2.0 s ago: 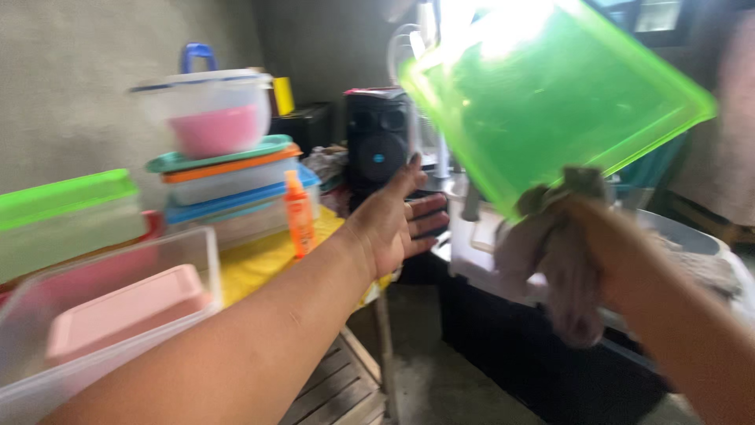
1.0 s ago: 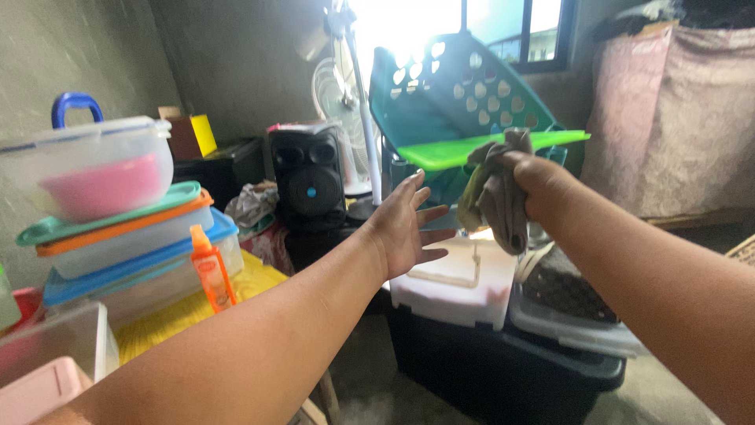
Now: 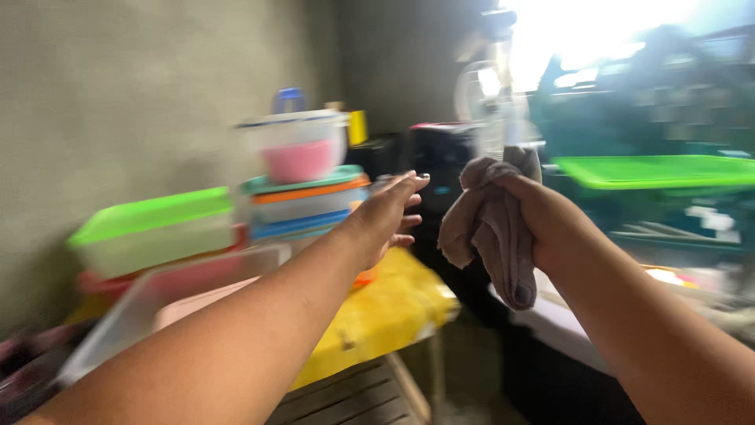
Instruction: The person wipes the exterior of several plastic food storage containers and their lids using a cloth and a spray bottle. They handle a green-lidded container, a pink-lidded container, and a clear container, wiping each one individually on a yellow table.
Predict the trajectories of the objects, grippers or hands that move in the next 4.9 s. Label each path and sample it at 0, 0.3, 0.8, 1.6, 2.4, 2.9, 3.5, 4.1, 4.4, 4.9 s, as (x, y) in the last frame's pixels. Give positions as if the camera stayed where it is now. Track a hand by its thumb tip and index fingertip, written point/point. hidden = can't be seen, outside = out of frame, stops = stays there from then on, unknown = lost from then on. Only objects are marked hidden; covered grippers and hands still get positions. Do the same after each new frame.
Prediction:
grey cloth: (490, 224) (369, 240) (317, 257) (149, 205) (217, 237) (219, 247) (187, 296) (163, 334) (206, 280) (203, 268)
small pink rectangular container: (201, 305) (201, 305) (217, 303) (84, 304) (81, 301) (87, 303) (49, 305) (67, 312) (85, 320) (91, 316)
left hand: (419, 182)/(412, 178) (296, 258)/(280, 224) (235, 320)/(212, 265) (110, 262)/(197, 268) (143, 271)/(195, 273) (138, 276)/(190, 282) (64, 286)/(141, 286) (91, 281)/(166, 291) (121, 279)/(180, 289) (120, 274)/(177, 284)
right hand: (501, 171)/(480, 181) (365, 189)/(353, 197) (315, 210)/(312, 218) (160, 216)/(155, 226) (207, 170)/(174, 194) (224, 179)/(159, 206) (201, 310)/(208, 304) (173, 372)/(118, 349) (211, 301)/(186, 271) (196, 284)/(193, 271)

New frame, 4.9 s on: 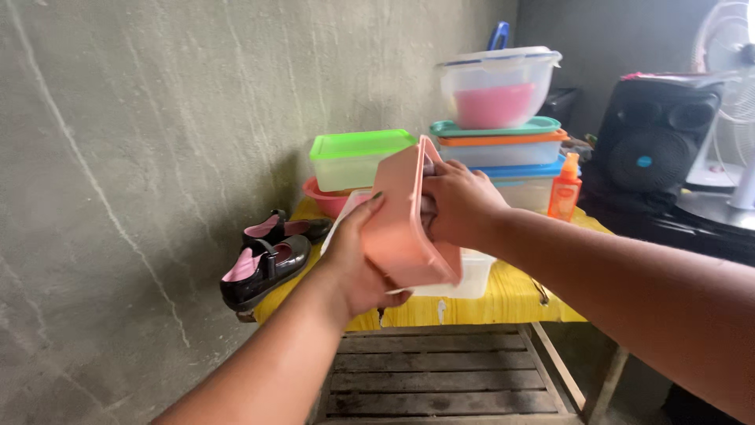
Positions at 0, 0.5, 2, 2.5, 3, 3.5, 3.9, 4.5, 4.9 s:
grey cloth: (427, 203) (450, 192) (408, 130) (452, 81) (441, 104) (359, 196) (381, 166) (361, 211) (496, 169)
small pink rectangular container: (405, 218) (405, 211) (419, 232) (395, 170) (380, 163) (476, 187) (417, 249) (396, 151) (383, 172)
left hand: (375, 193)/(403, 212) (384, 201)/(396, 210) (358, 138)/(381, 147) (319, 119)/(355, 100) (307, 134)/(342, 108) (361, 137)/(401, 129) (368, 159)/(401, 153) (362, 143)/(396, 134) (315, 141)/(347, 111)
right hand: (419, 216)/(418, 204) (439, 161)/(411, 169) (410, 146)/(427, 138) (462, 85)/(443, 80) (448, 125)/(444, 91) (381, 233)/(369, 185) (397, 206)/(393, 153) (389, 254)/(378, 199) (495, 148)/(464, 142)

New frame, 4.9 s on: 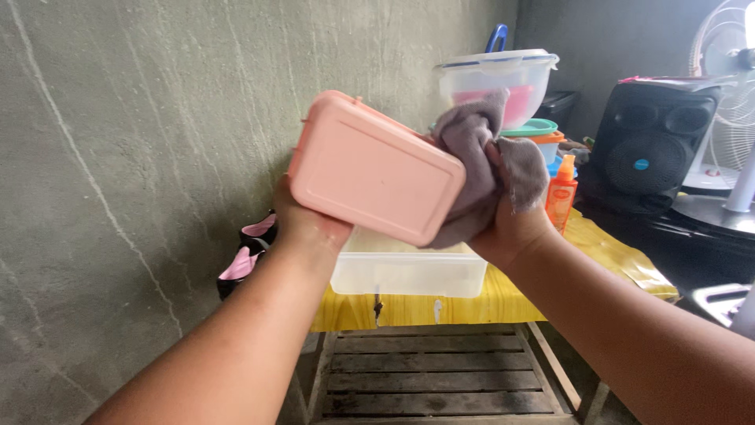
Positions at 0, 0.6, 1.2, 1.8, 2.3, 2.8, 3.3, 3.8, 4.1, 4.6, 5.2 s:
grey cloth: (486, 165) (487, 153) (430, 150) (447, 159) (518, 126) (529, 158) (612, 90) (498, 120) (465, 133) (408, 192) (442, 206)
small pink rectangular container: (375, 169) (405, 205) (388, 203) (393, 206) (416, 220) (397, 182) (385, 185) (416, 209) (400, 232) (393, 219) (381, 182)
left hand: (308, 139)/(338, 109) (351, 138)/(373, 160) (346, 134)/(365, 154) (347, 146)/(365, 159) (346, 163)/(372, 170) (307, 156)/(341, 145) (323, 177)/(353, 157) (334, 176)/(362, 179) (347, 126)/(391, 159) (362, 131)/(391, 147) (364, 106)/(392, 131)
right hand: (484, 144)/(454, 139) (465, 148)/(452, 131) (434, 154)/(428, 130) (444, 163)/(442, 142) (550, 78)/(529, 83) (486, 188)/(484, 152) (484, 181)/(481, 149) (468, 161)/(468, 134) (458, 138)/(453, 114) (418, 174)/(413, 151) (442, 157)/(437, 137)

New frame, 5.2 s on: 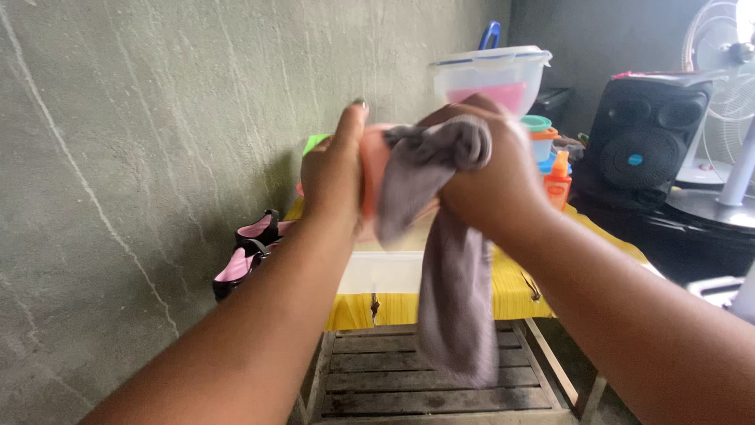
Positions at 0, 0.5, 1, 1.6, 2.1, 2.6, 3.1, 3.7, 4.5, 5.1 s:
grey cloth: (439, 207) (431, 196) (467, 134) (494, 178) (486, 166) (528, 209) (536, 207) (508, 130) (437, 229) (628, 222)
small pink rectangular container: (377, 183) (378, 191) (384, 191) (389, 220) (392, 209) (391, 190) (438, 194) (426, 176) (371, 132) (480, 133)
left hand: (360, 106)/(389, 132) (360, 120)/(385, 146) (336, 114)/(386, 105) (342, 165)/(387, 145) (318, 174)/(365, 141) (322, 156)/(343, 134) (331, 175)/(392, 188) (356, 162)/(371, 168) (327, 126)/(355, 121) (428, 180)/(439, 187)
right hand: (439, 157)/(433, 137) (422, 152)/(427, 139) (452, 139)/(444, 114) (499, 140)/(487, 142) (463, 146)/(455, 143) (503, 164)/(494, 158) (487, 167)/(476, 162) (479, 102)/(478, 102) (433, 210)/(412, 188) (623, 143)/(586, 157)

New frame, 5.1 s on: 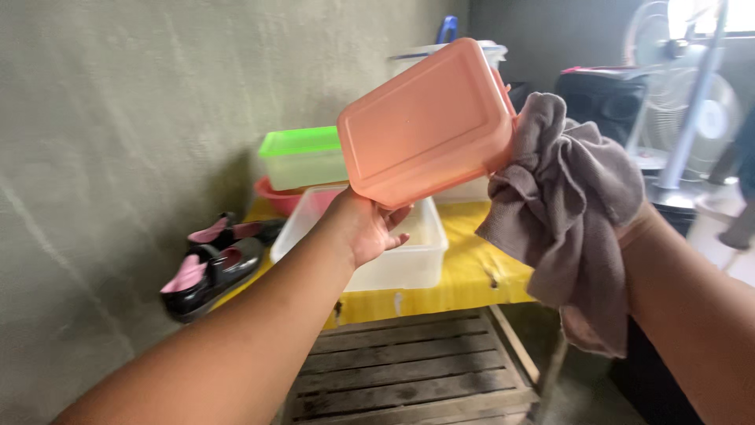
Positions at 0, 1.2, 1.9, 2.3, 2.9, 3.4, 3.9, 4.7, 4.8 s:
grey cloth: (566, 207) (588, 265) (364, 238) (376, 242) (379, 232) (416, 243) (374, 243) (375, 252) (378, 260)
small pink rectangular container: (427, 124) (524, 227) stops
large clear plastic container: (372, 242) (372, 242) (372, 242) (372, 242) (372, 242) (372, 242) (347, 237) (353, 222) (355, 215)
orange spray bottle: (497, 179) (497, 179) (497, 179) (497, 179) (497, 179) (497, 179) (497, 179) (493, 126) (498, 148)
left hand: (384, 174)/(395, 180) (481, 263)/(481, 205) (342, 176)/(365, 193) (361, 173)/(385, 191) (352, 166)/(383, 178) (411, 243)/(375, 218) (382, 243)/(360, 235) (383, 285)/(370, 272) (387, 301)/(369, 276)
right hand: (559, 131)/(526, 145) (572, 226)/(554, 215) (430, 184)/(423, 138) (407, 166)/(397, 101) (405, 203)/(376, 116) (416, 224)/(417, 185) (470, 166)/(480, 148) (507, 115)/(511, 106) (509, 124)/(506, 118)

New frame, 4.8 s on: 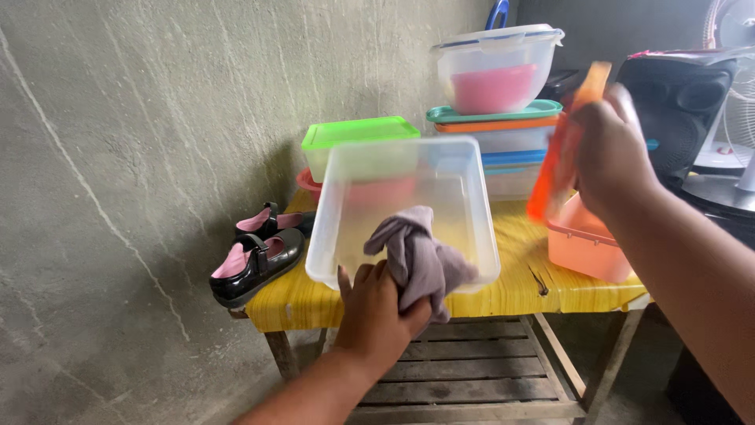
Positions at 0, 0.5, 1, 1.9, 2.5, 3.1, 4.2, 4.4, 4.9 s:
grey cloth: (419, 257) (369, 265) (298, 295) (328, 261) (333, 262) (325, 252) (279, 244) (285, 252) (303, 302)
large clear plastic container: (403, 215) (405, 226) (421, 261) (426, 266) (426, 269) (426, 265) (382, 263) (390, 264) (408, 273)
orange spray bottle: (566, 144) (530, 283) (543, 282) (470, 267) (464, 283) (554, 265) (510, 185) (513, 190) (520, 203)
left hand: (427, 300)/(408, 274) (374, 275)/(361, 240) (338, 250)/(328, 269) (342, 270)/(328, 259) (343, 268)/(329, 263) (338, 262)/(323, 251) (296, 256)/(279, 246) (301, 263)/(284, 251) (319, 270)/(301, 263)
right hand: (571, 116)/(567, 109) (496, 237)/(507, 239) (505, 240)/(515, 246) (400, 202)/(432, 240) (396, 226)/(423, 263) (478, 211)/(518, 246) (505, 114)/(497, 137) (508, 173)/(505, 154) (504, 175)/(538, 128)

